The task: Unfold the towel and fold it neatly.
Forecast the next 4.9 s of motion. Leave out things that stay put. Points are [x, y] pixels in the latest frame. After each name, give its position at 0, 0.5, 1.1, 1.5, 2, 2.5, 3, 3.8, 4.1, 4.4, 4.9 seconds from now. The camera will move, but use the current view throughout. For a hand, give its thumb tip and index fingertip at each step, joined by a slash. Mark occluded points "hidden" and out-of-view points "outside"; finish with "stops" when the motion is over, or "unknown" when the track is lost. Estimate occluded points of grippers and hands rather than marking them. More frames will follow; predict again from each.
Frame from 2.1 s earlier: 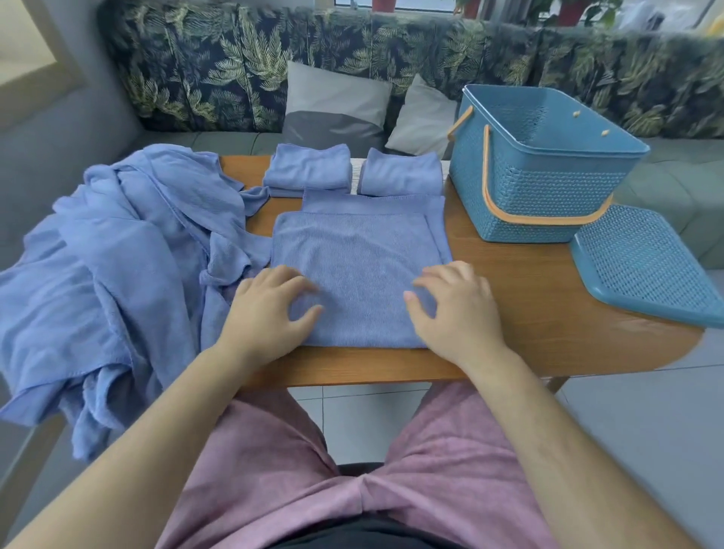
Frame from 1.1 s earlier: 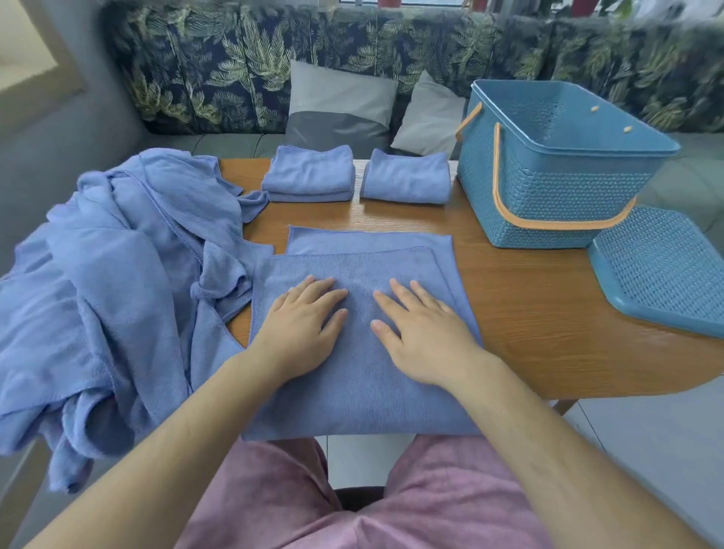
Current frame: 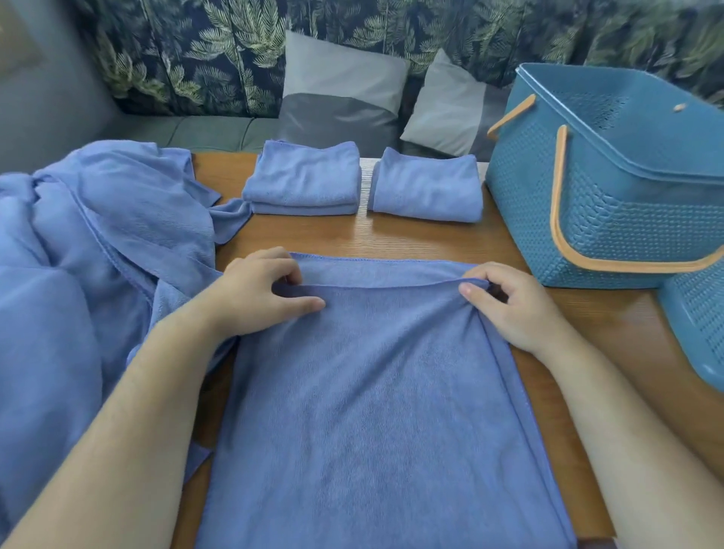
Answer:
blue microfiber towel: [376, 396] [383, 391] [381, 387] [384, 384] [404, 384] [483, 259] [411, 286] [376, 338] [380, 365] [398, 451] [386, 350]
left hand: [324, 303]/[293, 294] [299, 259]/[283, 266] [292, 257]/[281, 254] [291, 260]/[283, 262] [241, 214]/[276, 220] unknown
right hand: [462, 288]/[462, 293] [477, 271]/[488, 279] [482, 263]/[481, 263] [487, 272]/[491, 271] [582, 221]/[602, 216] unknown

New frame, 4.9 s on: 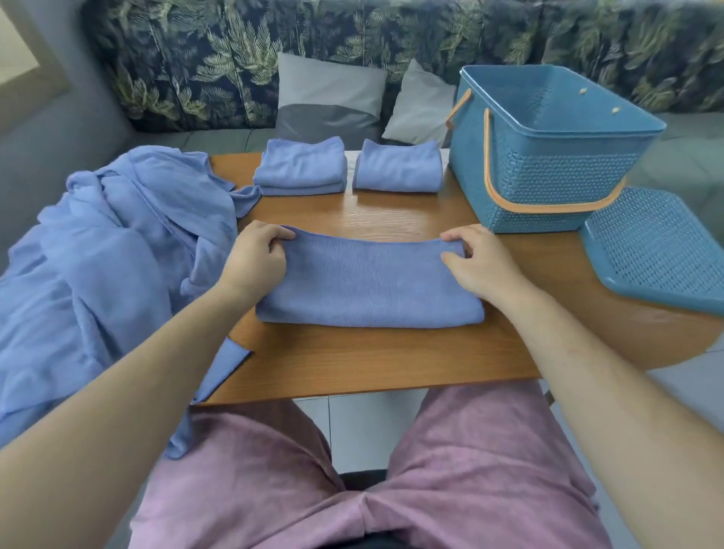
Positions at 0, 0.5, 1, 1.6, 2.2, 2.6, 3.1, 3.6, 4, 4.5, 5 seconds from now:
blue microfiber towel: [369, 281] [372, 286] [370, 286] [364, 282] [362, 284] [348, 285] [345, 289] [344, 281] [345, 274] [351, 302] [364, 290]
left hand: [273, 244]/[290, 239] [317, 261]/[296, 241] [360, 268]/[365, 241] [371, 261]/[350, 252] [359, 319]/[353, 274] [359, 322]/[346, 279] [345, 358]/[344, 341] [344, 345]/[342, 321] [310, 328]/[323, 312] [301, 284]/[300, 272] [332, 326]/[327, 285]
right hand: [447, 254]/[439, 240] [434, 265]/[437, 244] [401, 277]/[404, 254] [393, 256]/[381, 240] [382, 289]/[372, 271] [388, 332]/[378, 318] [376, 353]/[375, 320] [392, 333]/[380, 317] [391, 305]/[386, 295] [399, 317]/[407, 313] [415, 315]/[396, 262]

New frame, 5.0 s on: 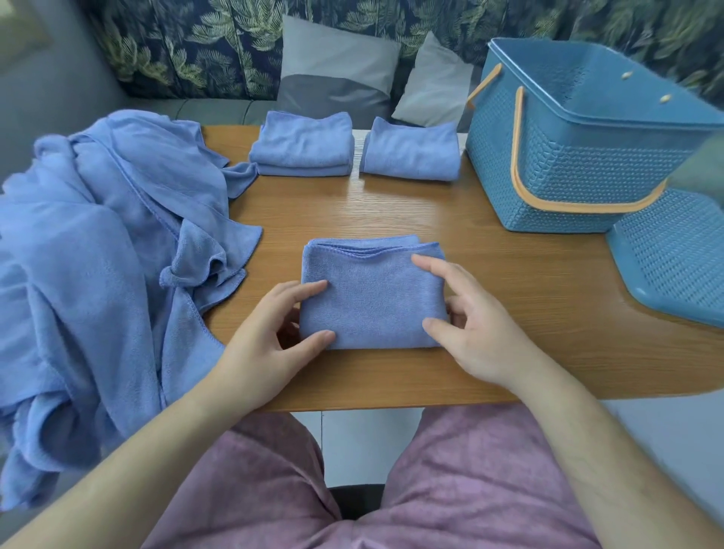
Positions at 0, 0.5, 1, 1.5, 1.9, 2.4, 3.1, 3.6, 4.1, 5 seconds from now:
blue microfiber towel: [372, 295] [363, 302] [358, 299] [361, 299] [379, 232] [409, 131] stops
blue microfiber towel: hidden hidden hidden hidden hidden hidden hidden hidden [98, 258] [95, 280]
left hand: [332, 332]/[328, 284] [318, 316]/[316, 274] [338, 312]/[339, 270] [340, 319]/[324, 273] [345, 244]/[342, 204] [375, 131]/[384, 96] [401, 151]/[397, 134] [376, 154]/[377, 147] [158, 161]/[161, 154] [138, 202]/[138, 212]
right hand: [426, 323]/[410, 262] [412, 314]/[405, 272] [382, 307]/[380, 269] [384, 316]/[397, 261] [417, 250]/[422, 194] [438, 137]/[451, 109] [423, 154]/[430, 141] [393, 150]/[386, 143] [190, 182]/[178, 170] [110, 156]/[116, 195]

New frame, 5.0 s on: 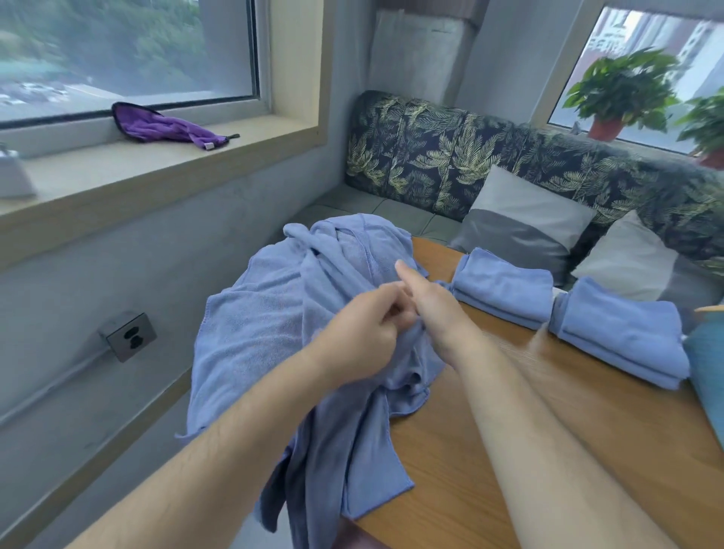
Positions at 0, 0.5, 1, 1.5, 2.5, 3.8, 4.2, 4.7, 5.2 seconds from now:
blue microfiber towel: [345, 362] [392, 375] [499, 443] [519, 459] [553, 456] [660, 420] outside outside outside
left hand: [401, 315]/[400, 325] [380, 307]/[397, 289] [528, 390]/[520, 369] [520, 449]/[512, 430] [518, 419]/[519, 428] [551, 267]/[557, 254] [615, 138]/[617, 139] [640, 102]/[653, 83] [607, 89]/[629, 61]
right hand: [389, 270]/[384, 301] [468, 335]/[457, 333] [592, 402]/[579, 396] [592, 480]/[600, 506] [668, 488]/[687, 526] outside outside outside outside

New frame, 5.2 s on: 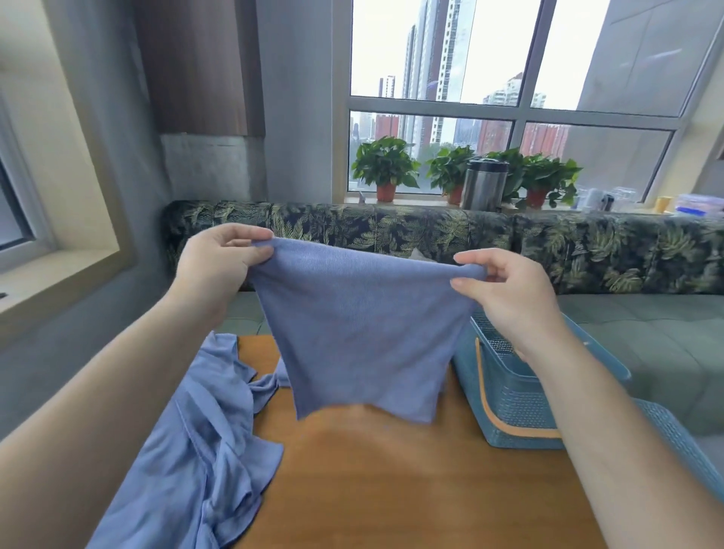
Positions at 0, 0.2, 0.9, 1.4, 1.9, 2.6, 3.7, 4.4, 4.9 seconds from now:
blue microfiber towel: [368, 328] [367, 359] [368, 473] [372, 486] [372, 496] [374, 546] [380, 493] [376, 477] [370, 465]
left hand: [271, 249]/[270, 237] [274, 335]/[274, 327] [288, 515]/[278, 509] outside/[279, 535] [363, 507]/[355, 464] [353, 489]/[334, 487] [319, 424]/[299, 427] [310, 403]/[309, 403] [296, 388]/[293, 394]
right hand: [453, 281]/[454, 260] [465, 352]/[464, 339] [460, 522]/outside outside/[479, 541] [382, 518]/[390, 474] [396, 492]/[407, 490] [430, 421]/[440, 428] [434, 413]/[437, 417] [436, 412]/[437, 414]

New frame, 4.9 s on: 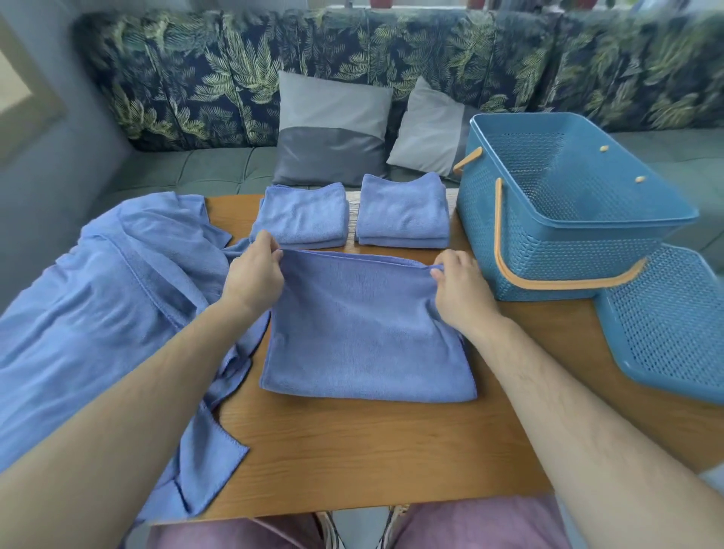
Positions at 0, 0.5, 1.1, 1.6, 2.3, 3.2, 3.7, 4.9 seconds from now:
blue microfiber towel: [364, 326] [354, 287] [373, 317] [362, 202] [376, 394] [370, 348] [372, 349] [364, 362]
left hand: [274, 252]/[272, 259] [225, 203]/[234, 197] [178, 148]/[157, 150] [211, 146]/[211, 149] [260, 384]/[261, 383] [293, 316]/[300, 311] [326, 332]/[298, 288] [360, 369]/[353, 325]
right hand: [439, 271]/[439, 272] [465, 192]/[467, 171] [547, 140]/[550, 142] [509, 154]/[499, 152] [494, 385]/[494, 391] [436, 334]/[436, 312] [432, 332]/[456, 298] [382, 379]/[380, 343]

